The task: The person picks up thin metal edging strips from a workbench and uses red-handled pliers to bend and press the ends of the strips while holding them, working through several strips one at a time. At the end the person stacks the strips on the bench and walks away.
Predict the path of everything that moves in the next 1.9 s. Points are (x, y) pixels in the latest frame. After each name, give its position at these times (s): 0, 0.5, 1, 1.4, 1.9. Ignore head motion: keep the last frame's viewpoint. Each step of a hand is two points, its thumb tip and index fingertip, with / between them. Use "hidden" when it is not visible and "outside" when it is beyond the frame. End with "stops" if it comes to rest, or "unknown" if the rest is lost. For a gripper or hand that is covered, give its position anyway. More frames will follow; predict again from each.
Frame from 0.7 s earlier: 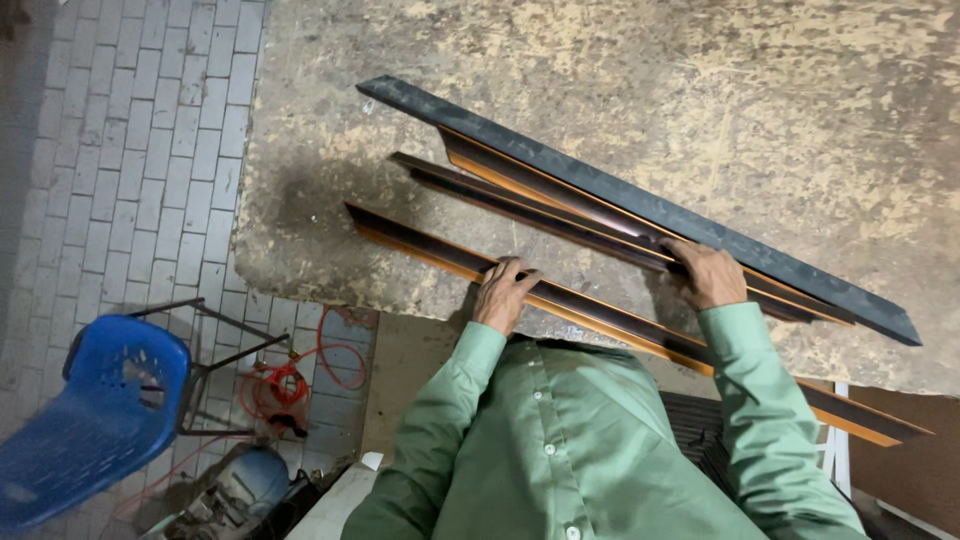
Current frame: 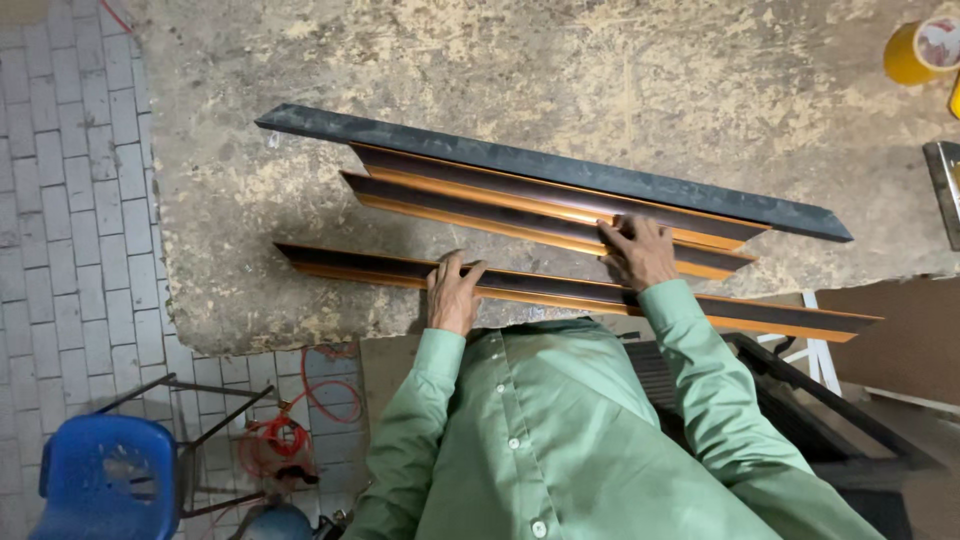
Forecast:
long black and orange strip: (555, 166) (560, 168) (586, 191) (580, 285) (568, 291)
left hand: (479, 297)/(484, 259) (479, 297)/(485, 257) (483, 290)/(486, 249) (477, 301)/(468, 244) (468, 295)/(476, 258)
right hand: (595, 259)/(592, 218) (604, 205)/(617, 150) (644, 205)/(636, 196) (626, 316)/(638, 259) (638, 315)/(627, 277)

